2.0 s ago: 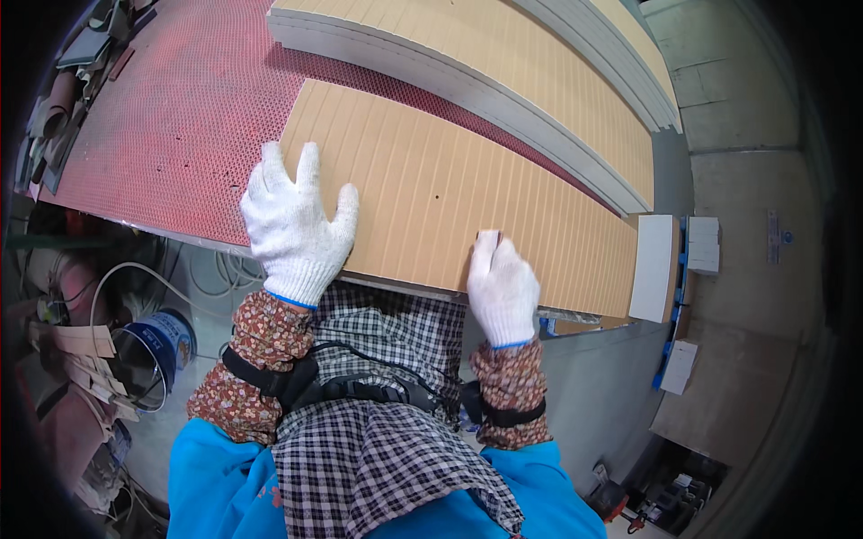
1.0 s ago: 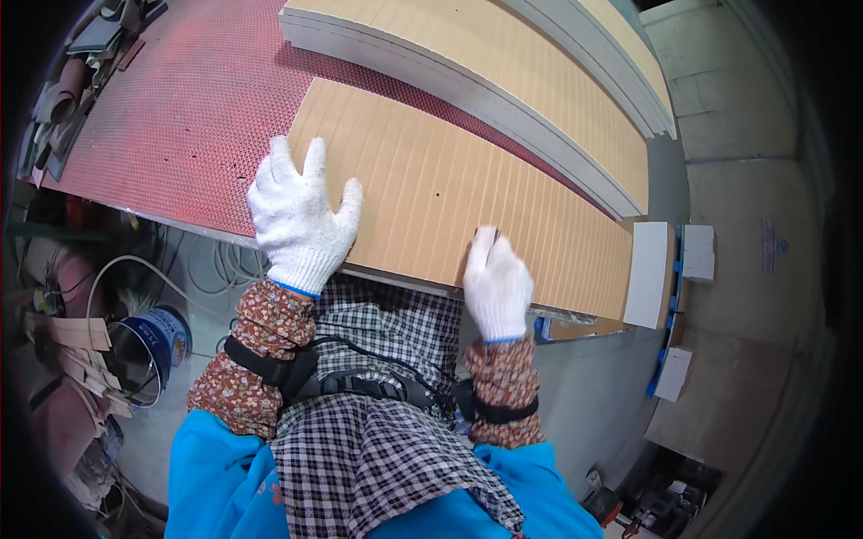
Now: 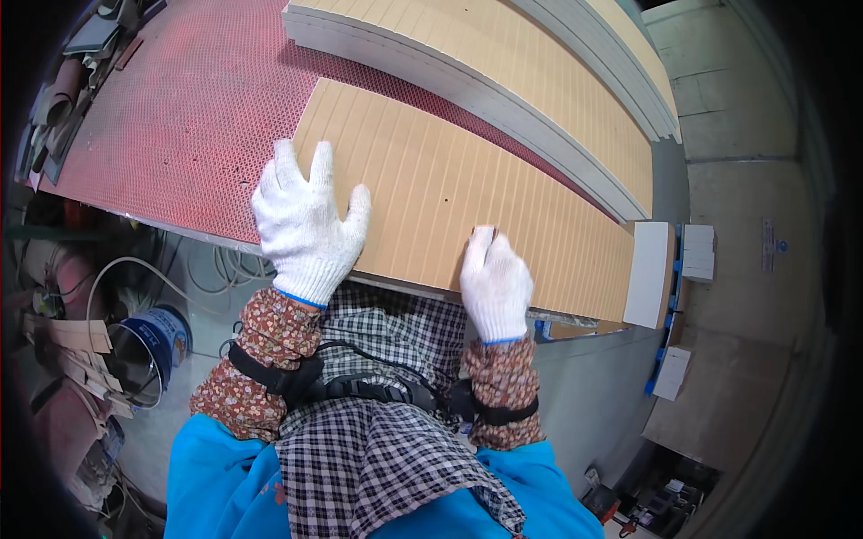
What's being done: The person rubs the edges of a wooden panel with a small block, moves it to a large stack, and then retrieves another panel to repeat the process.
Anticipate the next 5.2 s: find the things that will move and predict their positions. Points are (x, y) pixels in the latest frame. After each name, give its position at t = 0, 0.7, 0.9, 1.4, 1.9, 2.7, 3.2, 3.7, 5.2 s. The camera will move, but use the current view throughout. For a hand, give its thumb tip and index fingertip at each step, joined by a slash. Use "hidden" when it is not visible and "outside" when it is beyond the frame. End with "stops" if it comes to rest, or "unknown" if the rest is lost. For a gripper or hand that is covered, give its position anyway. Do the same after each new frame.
small sanding block: (484, 230) (509, 135) (489, 204) (469, 285) (469, 248) (499, 128) (465, 268) (452, 279) (455, 263)
right hand: (477, 242)/(485, 236) (497, 143)/(503, 153) (481, 220)/(489, 205) (459, 294)/(467, 283) (462, 258)/(469, 250) (487, 131)/(493, 146) (454, 277)/(465, 272) (441, 291)/(451, 279) (442, 275)/(456, 263)

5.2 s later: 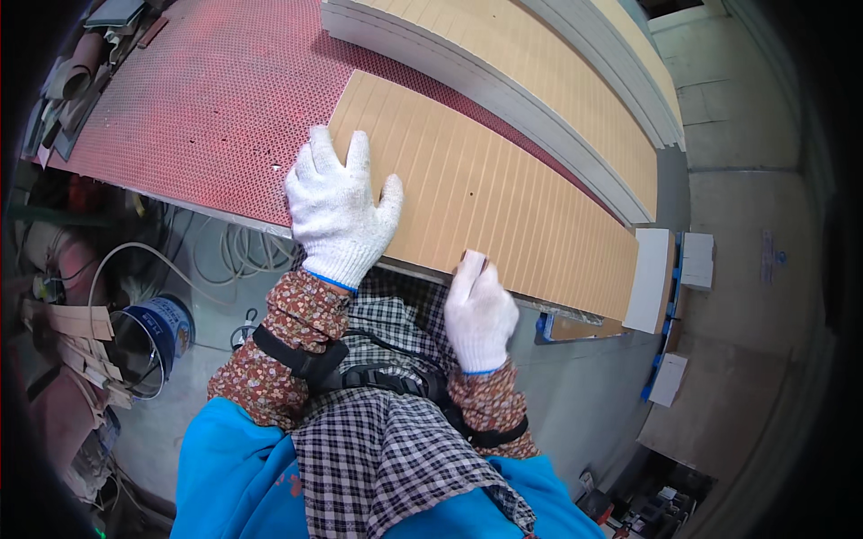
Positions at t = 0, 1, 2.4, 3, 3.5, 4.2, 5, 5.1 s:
small sanding block: (475, 257) (489, 164) (455, 264) (483, 151) (492, 118) (449, 253) (517, 273) (515, 281)
grooved tan wooden panel: (502, 208) (502, 208) (502, 208) (502, 208) (502, 208) (515, 215) (562, 240) (562, 242)
left hand: (384, 179)/(354, 133) (383, 183)/(353, 135) (391, 179)/(361, 134) (387, 184)/(358, 136) (394, 184)/(365, 137) (391, 179)/(364, 136) (447, 232)/(449, 189) (445, 225)/(446, 182)
right hand: (462, 268)/(475, 257) (480, 166)/(485, 188) (446, 275)/(455, 263) (476, 167)/(483, 157) (481, 133)/(489, 133) (438, 262)/(447, 274) (510, 279)/(510, 290) (510, 286)/(510, 298)

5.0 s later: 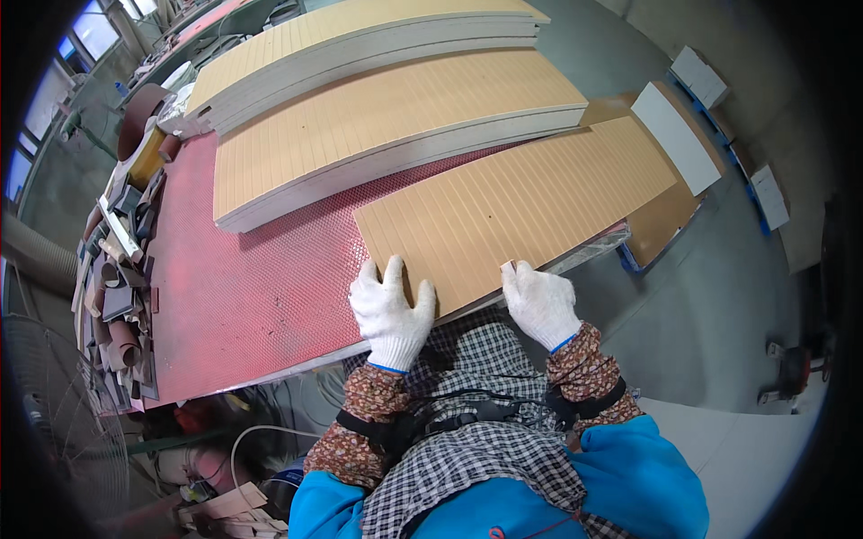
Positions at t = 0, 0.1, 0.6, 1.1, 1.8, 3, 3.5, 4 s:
small sanding block: (510, 265) (513, 273) (512, 288) (485, 233) (453, 177) (483, 254) (429, 158) (481, 247)
right hand: (504, 276)/(518, 281) (509, 281)/(523, 288) (507, 297)/(523, 304) (480, 243)/(495, 247) (449, 187)/(467, 197) (479, 265)/(497, 270) (428, 166)/(441, 173) (477, 257)/(493, 264)

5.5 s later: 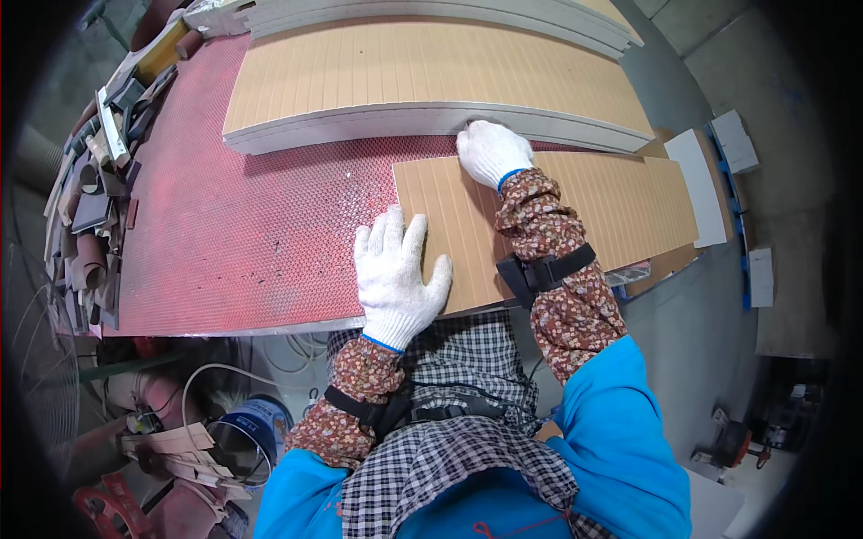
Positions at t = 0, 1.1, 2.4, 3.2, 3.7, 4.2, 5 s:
small sanding block: (468, 127) (499, 301) (483, 226) (488, 301) (461, 159) (458, 163) (480, 306)
left hand: (439, 261)/(416, 220) (438, 259)/(414, 217) (438, 257)/(413, 215) (427, 251)/(415, 217) (427, 254)/(413, 218) (427, 250)/(417, 218) (422, 249)/(415, 217)
right hand: (461, 134)/(473, 145) (491, 311)/(503, 312) (476, 241)/(492, 247) (483, 313)/(489, 304) (453, 174)/(466, 179) (456, 177)/(469, 182) (474, 318)/(483, 313)

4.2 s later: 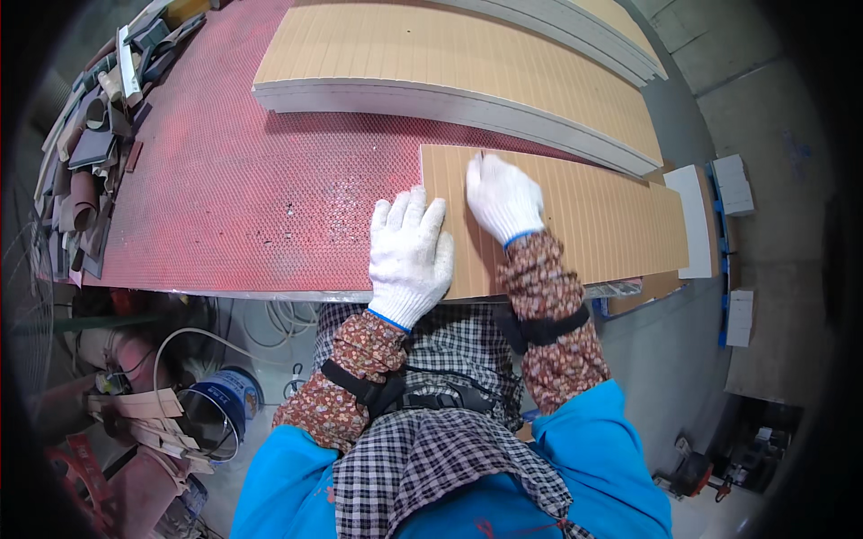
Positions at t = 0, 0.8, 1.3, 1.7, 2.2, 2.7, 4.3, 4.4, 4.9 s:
small sanding block: (480, 156) (484, 298) (478, 217) (462, 124) (479, 215) (476, 294) (469, 246) (472, 282) (467, 292)
left hand: (443, 235)/(437, 201) (438, 233)/(436, 200) (434, 235)/(435, 202) (437, 237)/(436, 203) (437, 232)/(435, 201) (438, 233)/(436, 202) (431, 235)/(429, 212) stops
right hand: (477, 169)/(487, 177) (477, 309)/(485, 305) (472, 229)/(480, 232) (459, 130)/(469, 142) (469, 225)/(483, 239) (465, 302)/(481, 309) (461, 254)/(474, 265) (462, 287)/(476, 300) (455, 301)/(473, 307)

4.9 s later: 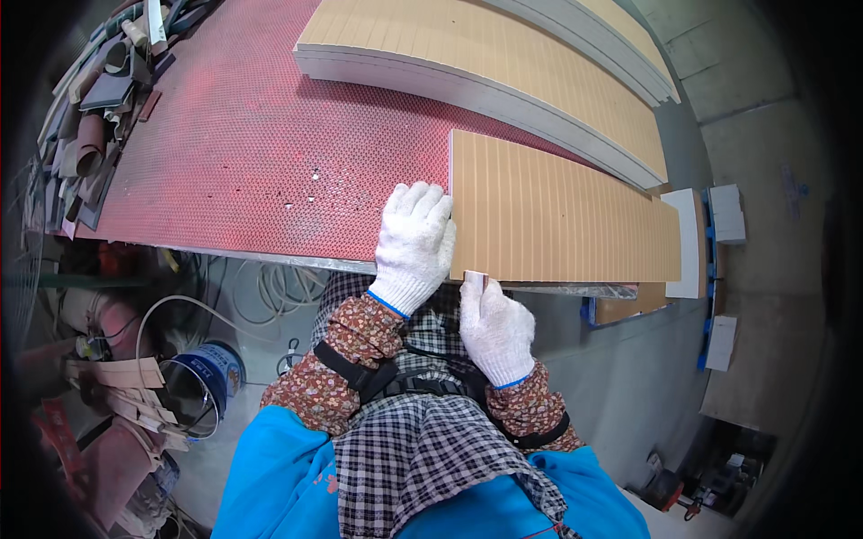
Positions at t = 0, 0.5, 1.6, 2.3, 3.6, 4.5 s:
small sanding block: (476, 279) (475, 193) (467, 266) (439, 255) (430, 253) (438, 258)
left hand: (449, 225)/(449, 200) (448, 225)/(447, 203) (445, 223)/(444, 199) (428, 210)/(432, 193) (418, 210)/(418, 192) (425, 215)/(425, 194)
right hand: (465, 287)/(480, 295) (467, 205)/(476, 205) (457, 274)/(469, 285) (438, 274)/(443, 276) (429, 274)/(429, 265) (437, 278)/(438, 260)

